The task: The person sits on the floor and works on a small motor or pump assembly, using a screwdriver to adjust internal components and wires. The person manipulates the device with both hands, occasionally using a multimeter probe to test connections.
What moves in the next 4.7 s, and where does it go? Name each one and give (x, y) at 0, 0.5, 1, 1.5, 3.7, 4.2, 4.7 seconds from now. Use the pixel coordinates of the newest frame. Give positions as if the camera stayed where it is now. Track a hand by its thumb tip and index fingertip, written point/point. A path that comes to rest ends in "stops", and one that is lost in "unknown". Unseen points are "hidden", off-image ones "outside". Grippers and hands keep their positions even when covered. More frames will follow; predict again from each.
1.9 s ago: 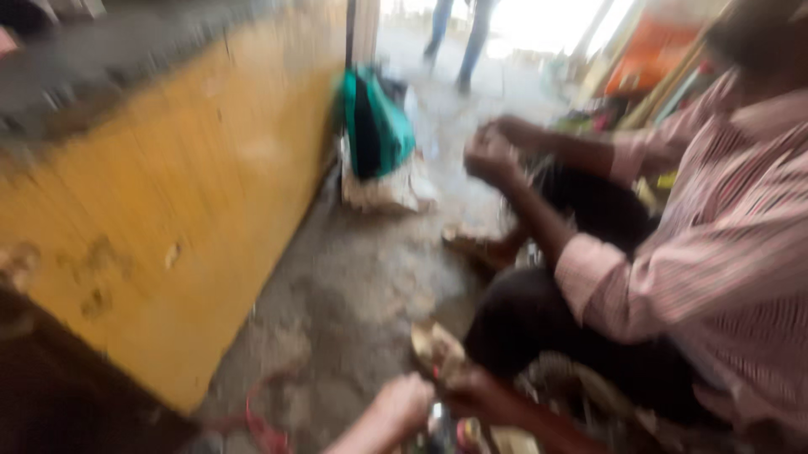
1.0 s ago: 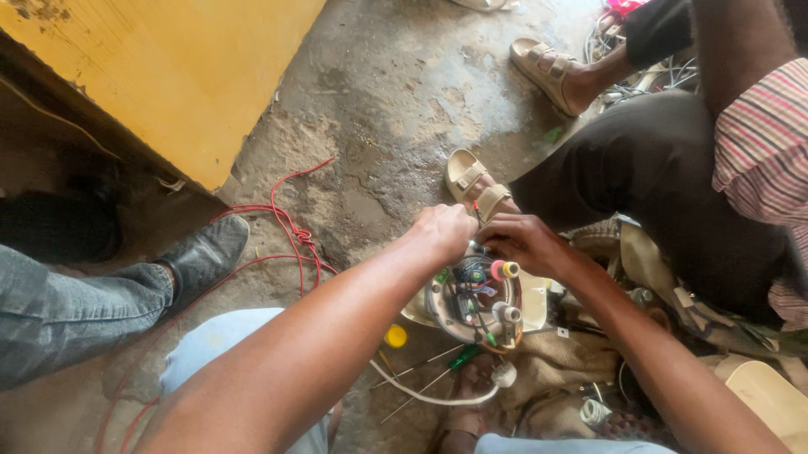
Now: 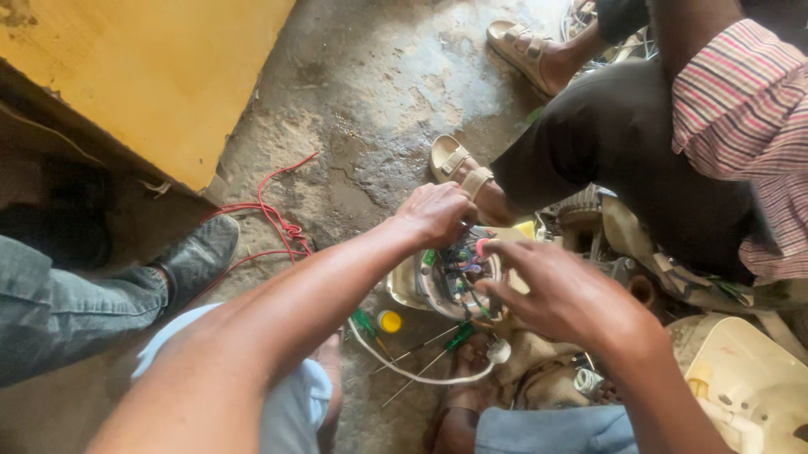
right hand: (479, 286)/(479, 240) (486, 265)/(505, 250) (486, 255)/(506, 250) (485, 262)/(503, 257) outside outside outside

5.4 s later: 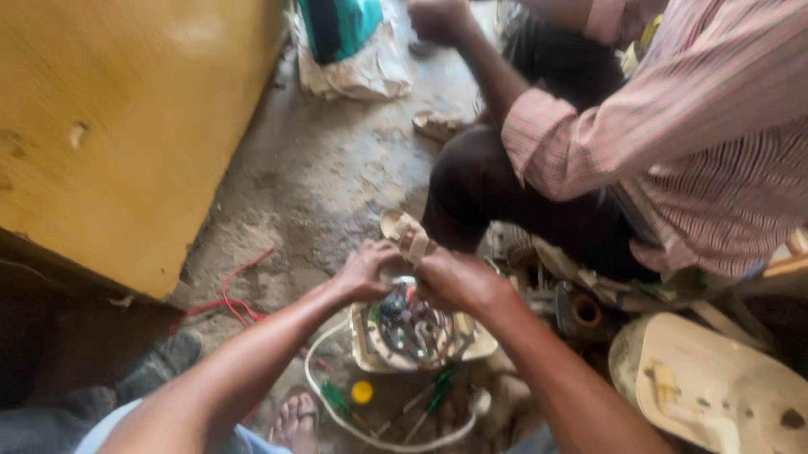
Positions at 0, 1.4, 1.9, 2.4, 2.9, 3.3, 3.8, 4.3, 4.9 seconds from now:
left hand: (394, 285)/(404, 268) (404, 280)/(413, 272) (405, 281)/(419, 272) (403, 283)/(420, 269) (408, 281)/(422, 266) (405, 284)/(421, 264) (411, 284)/(423, 272) stops
right hand: (410, 290)/(416, 281) (432, 312)/(446, 290) (420, 323)/(442, 296) (419, 319)/(443, 295) (421, 319)/(447, 298) stops

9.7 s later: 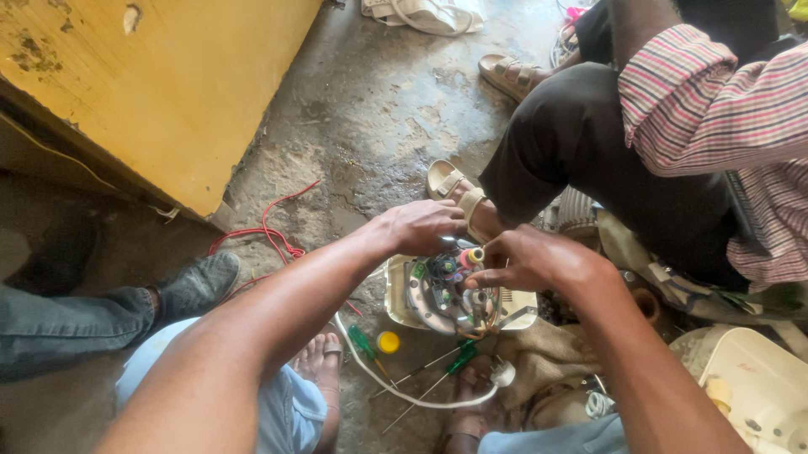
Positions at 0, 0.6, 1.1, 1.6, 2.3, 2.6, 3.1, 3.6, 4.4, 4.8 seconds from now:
round metal appliance assembly with wires and pipe fittings: (452, 289) (452, 291) (451, 291) (452, 289) (452, 290) (464, 288) (458, 283) (457, 282) (457, 274) (469, 294)
small yellow tester screwdriver: hidden (242, 244) (242, 244) (242, 244) (242, 244) (242, 244) (242, 244) (242, 244) (274, 227) (178, 127)
left hand: (452, 249)/(460, 236) (449, 247)/(467, 237) (449, 246)/(469, 239) (451, 250)/(470, 239) (447, 247)/(462, 237) (460, 236)/(460, 232) (453, 236)/(462, 232) (391, 219)/(398, 208) (267, 238)/(261, 224) (187, 161)/(178, 105)
right hand: (467, 288)/(487, 269) (468, 287)/(492, 273) (468, 286)/(491, 272) (468, 286)/(491, 267) (473, 285)/(493, 270) (472, 283)/(495, 272) (477, 316)/(482, 297) (485, 309)/(489, 294) (484, 309)/(502, 307) (496, 309)/(507, 298)

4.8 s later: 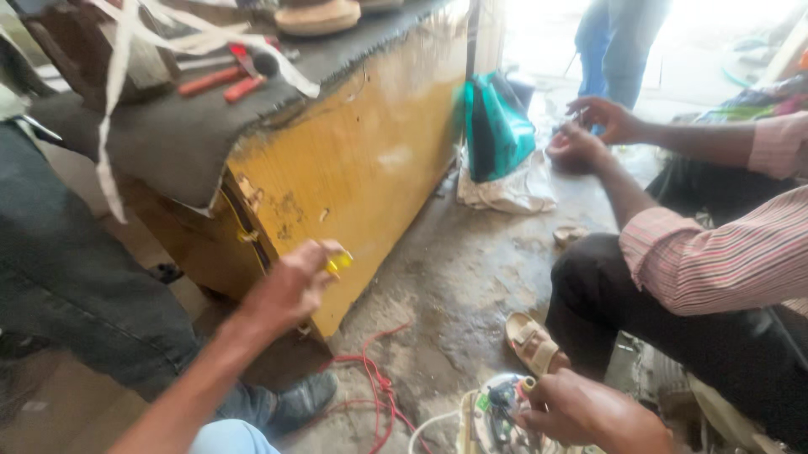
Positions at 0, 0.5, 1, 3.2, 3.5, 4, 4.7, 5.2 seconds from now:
round metal appliance assembly with wires and pipe fittings: (511, 416) (513, 445) (525, 422) (525, 422) (525, 422) (525, 422) (525, 422) (513, 406)
small yellow tester screwdriver: (337, 262) (211, 111) hidden hidden hidden hidden hidden hidden
left hand: (328, 281)/(332, 253) (217, 127)/(213, 113) (421, 413)/(450, 393) (572, 369)/(588, 368) (523, 343)/(552, 339) (523, 368)/(553, 357) (545, 432)/(572, 412) (508, 430)/(572, 414)
right hand: (521, 418)/(536, 414) (532, 425)/(552, 423) outside/(606, 440) outside outside outside/(569, 451) outside outside

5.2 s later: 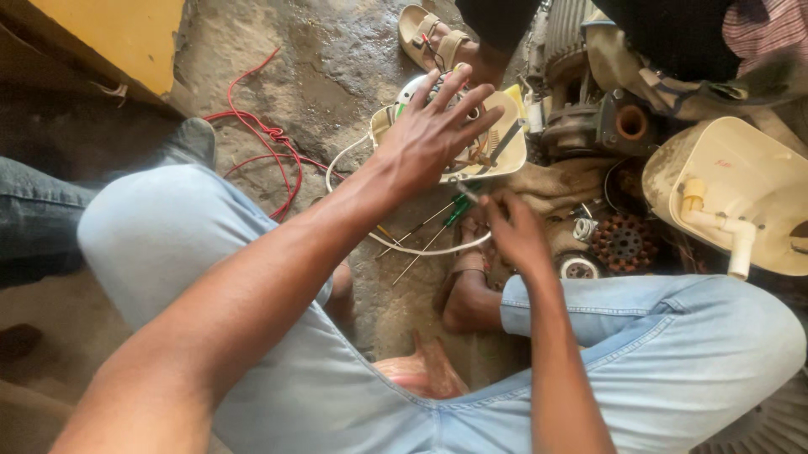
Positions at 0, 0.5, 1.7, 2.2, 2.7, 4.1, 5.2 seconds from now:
flat grey metal bracket strip: (470, 193) (488, 168) (483, 132) (481, 132) (481, 136) (494, 145) (493, 141)
left hand: (434, 147)/(501, 103) (438, 152)/(483, 113) (428, 154)/(464, 82) (426, 167)/(463, 97) (421, 159)/(450, 95) (367, 93)/(370, 73) (384, 130)/(386, 136)
right hand: (484, 202)/(486, 208) (501, 182)/(508, 196) (441, 145)/(440, 142) (437, 150)/(440, 148) (444, 133)/(447, 138) (458, 145)/(462, 148) (457, 146)/(459, 146)

